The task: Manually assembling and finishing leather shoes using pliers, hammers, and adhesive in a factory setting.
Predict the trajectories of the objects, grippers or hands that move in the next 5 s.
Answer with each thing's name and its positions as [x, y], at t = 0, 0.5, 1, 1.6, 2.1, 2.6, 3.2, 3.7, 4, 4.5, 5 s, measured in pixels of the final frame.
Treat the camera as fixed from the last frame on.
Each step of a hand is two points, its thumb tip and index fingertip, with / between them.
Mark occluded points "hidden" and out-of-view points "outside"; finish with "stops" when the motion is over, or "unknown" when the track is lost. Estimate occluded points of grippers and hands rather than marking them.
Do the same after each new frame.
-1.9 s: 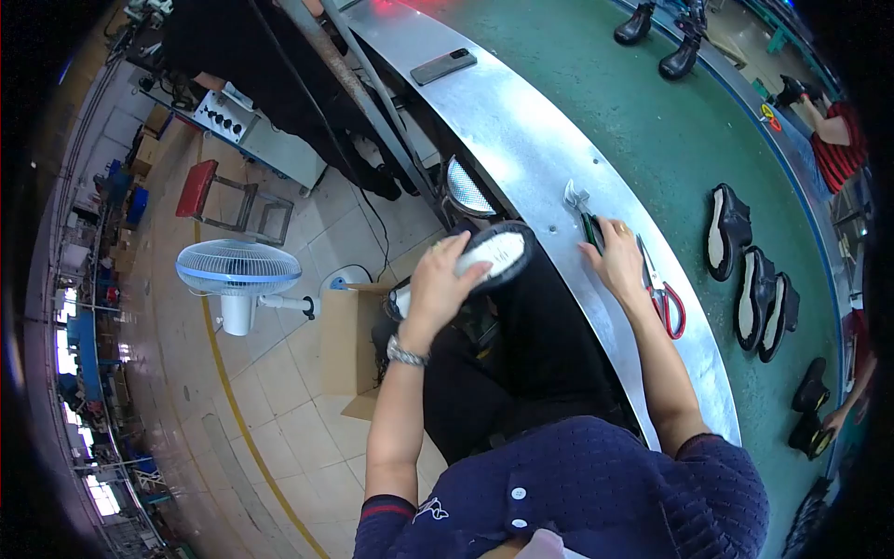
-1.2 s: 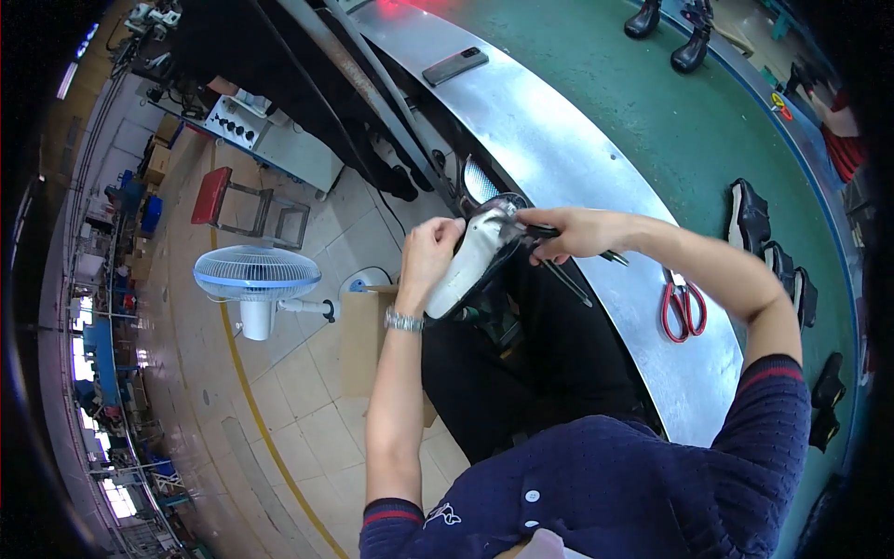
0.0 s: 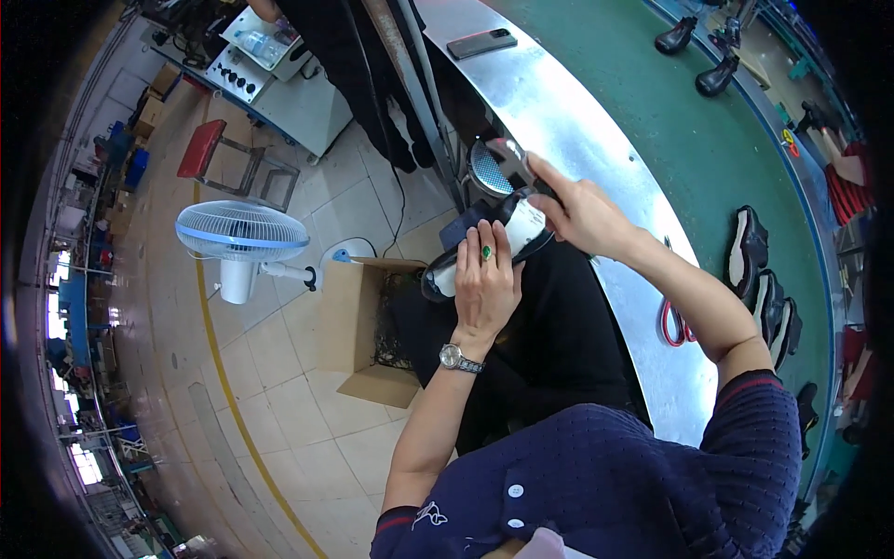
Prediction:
black leather shoe with white insole: [494, 247] [495, 245] [496, 242] [493, 242] [497, 242] [493, 240] [485, 249] [487, 248] [483, 266] [445, 334] [468, 330]
green-handled lasting pliers: [531, 176] [536, 178] [538, 198] [513, 208] [508, 203] [491, 232] [476, 237] [469, 247] [504, 195] [497, 319] [452, 354]
right hand: [536, 206]/[524, 163] [540, 202]/[534, 162] [541, 215]/[531, 182] [535, 235]/[509, 194] [530, 229]/[508, 182] [520, 255]/[490, 207] [508, 262]/[482, 217] [491, 269]/[473, 222] [527, 218]/[505, 179] [516, 342]/[487, 302] [520, 347]/[462, 336]

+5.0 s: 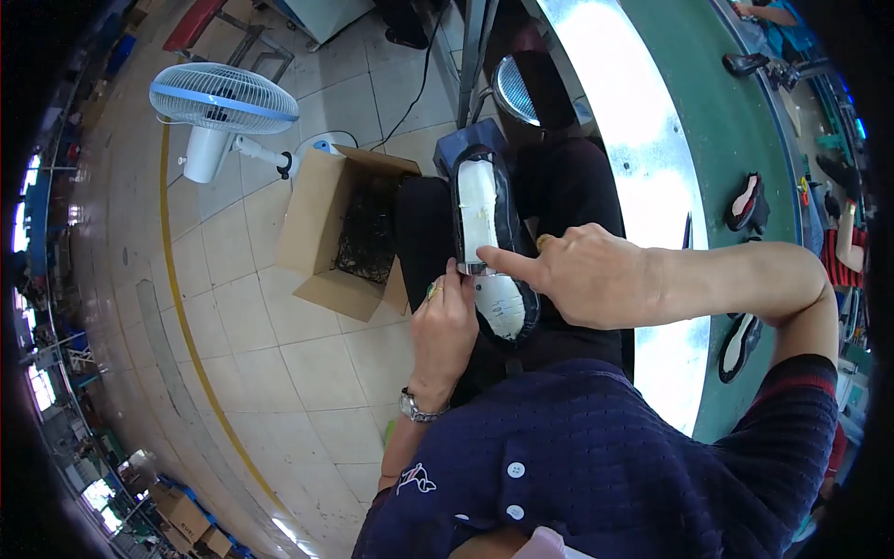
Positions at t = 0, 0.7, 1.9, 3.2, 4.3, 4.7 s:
green-handled lasting pliers: [478, 268] [494, 260] [467, 225] [506, 289] [447, 355] [474, 339]
left hand: [467, 282]/[453, 255] [476, 234]/[483, 220] [493, 262]/[478, 217] [453, 285]/[479, 251] [519, 325]/[447, 233] [520, 337]/[453, 233]
right hand: [562, 277]/[493, 249] [565, 246]/[498, 233] [522, 236]/[467, 198] [572, 291]/[511, 266] [522, 323]/[451, 320] [540, 321]/[473, 318]

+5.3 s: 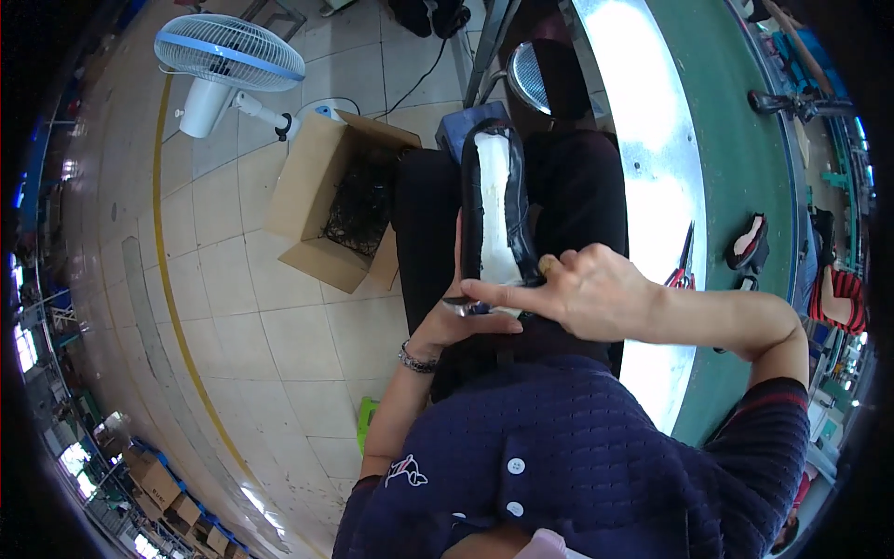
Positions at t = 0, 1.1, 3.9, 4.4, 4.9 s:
black leather shoe with white insole: [497, 217] [480, 231] [749, 216] stops
green-handled lasting pliers: [471, 306] [633, 232] [644, 220] stops
left hand: [508, 320]/[510, 285] [527, 279]/[488, 183] unknown
right hand: [539, 291]/[470, 282] [623, 257]/[649, 218] [611, 170]/[635, 148] unknown

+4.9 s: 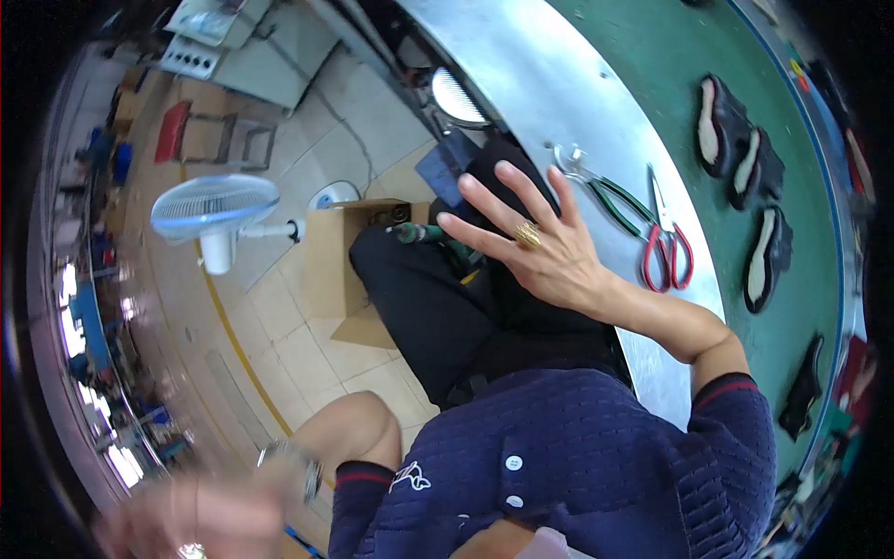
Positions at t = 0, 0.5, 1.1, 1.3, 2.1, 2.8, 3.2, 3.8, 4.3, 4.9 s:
black leather ankle boot: hidden hidden hidden hidden outside outside outside outside [593, 13] [453, 231]
right hand: [512, 242]/[447, 222] [510, 283]/[448, 268] [509, 285]/[444, 273] [507, 291]/[452, 288] [488, 285]/[433, 274] outside outside outside outside [459, 126]/[443, 119]

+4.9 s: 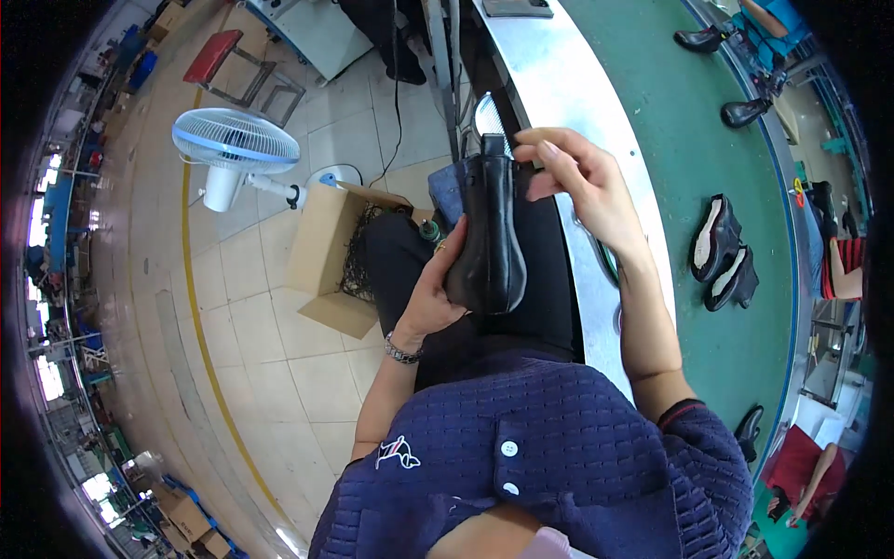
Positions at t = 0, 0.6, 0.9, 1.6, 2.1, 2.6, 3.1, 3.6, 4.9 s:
green-handled lasting pliers: [603, 256] [605, 222] [581, 214] [457, 219] [462, 225] [425, 194] [434, 156] [433, 205] [598, 222]
black leather ankle boot: [489, 231] [415, 283] [433, 271] stops
red-handled scissors: [639, 302] [639, 302] [639, 302] [639, 302] [639, 302] [639, 302] [639, 302] [639, 302] [481, 295]
black zip tie: hidden [388, 260] [412, 241] [430, 232] [417, 236] stops
left hand: [486, 302]/[460, 218] [414, 265]/[416, 254] [438, 246]/[427, 231] [409, 207]/[405, 197] [400, 212]/[406, 194] [402, 224]/[407, 202] [401, 228]/[404, 207] [392, 218]/[382, 200] [396, 236]/[378, 212]
right hand: [542, 149]/[523, 138] [611, 246]/[616, 231] [578, 223]/[569, 223] [453, 234]/[454, 200] [466, 242]/[457, 202] [457, 211]/[426, 165] [450, 211]/[419, 157] [459, 222]/[430, 174] [522, 334]/[496, 326]

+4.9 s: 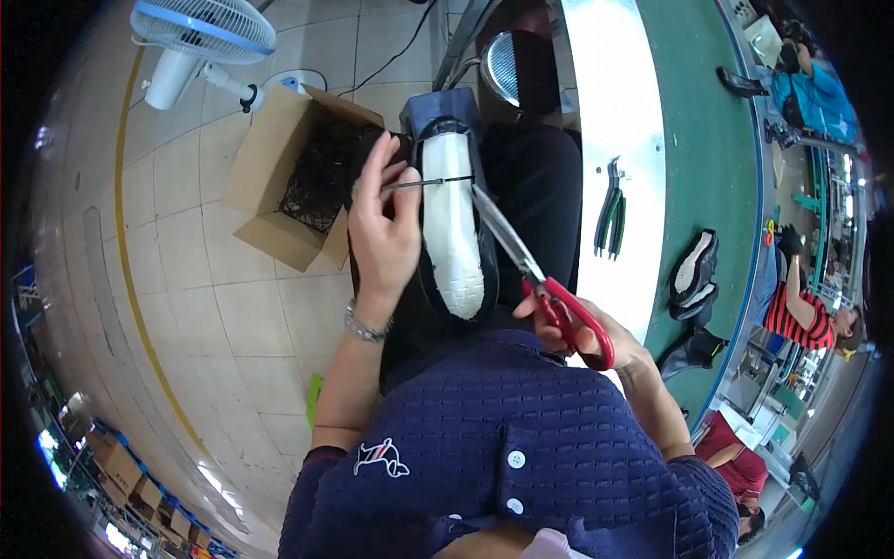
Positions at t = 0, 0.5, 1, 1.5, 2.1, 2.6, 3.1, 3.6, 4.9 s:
green-handled lasting pliers: [612, 210] [612, 210] [612, 210] [612, 210] [614, 188] [601, 155] [590, 168] [598, 105] [553, 119]
black leather ankle boot: [453, 224] [455, 221] [460, 218] [460, 218] [526, 132] [540, 129] [529, 154] [515, 143] [519, 139]
red-handled scissors: [538, 282] [505, 277] [540, 277] [643, 239] [654, 240] stops
black zip tie: [439, 180] [447, 177] [249, 115] hidden hidden hidden hidden hidden hidden
left hand: [415, 175]/[393, 138] [440, 184]/[426, 160] [254, 137]/[266, 127] [366, 185]/[340, 139] [538, 112]/[529, 92] [525, 156]/[513, 99] [520, 180]/[534, 125] [528, 170]/[538, 123] [528, 165]/[529, 119]
right hand: [586, 340]/[521, 308] [512, 283]/[501, 320] [535, 296]/[520, 299] [622, 249]/[648, 252] [601, 194]/[615, 183] [586, 167]/[572, 117] [581, 194]/[582, 148] [586, 146]/[588, 100] [568, 165]/[569, 98]

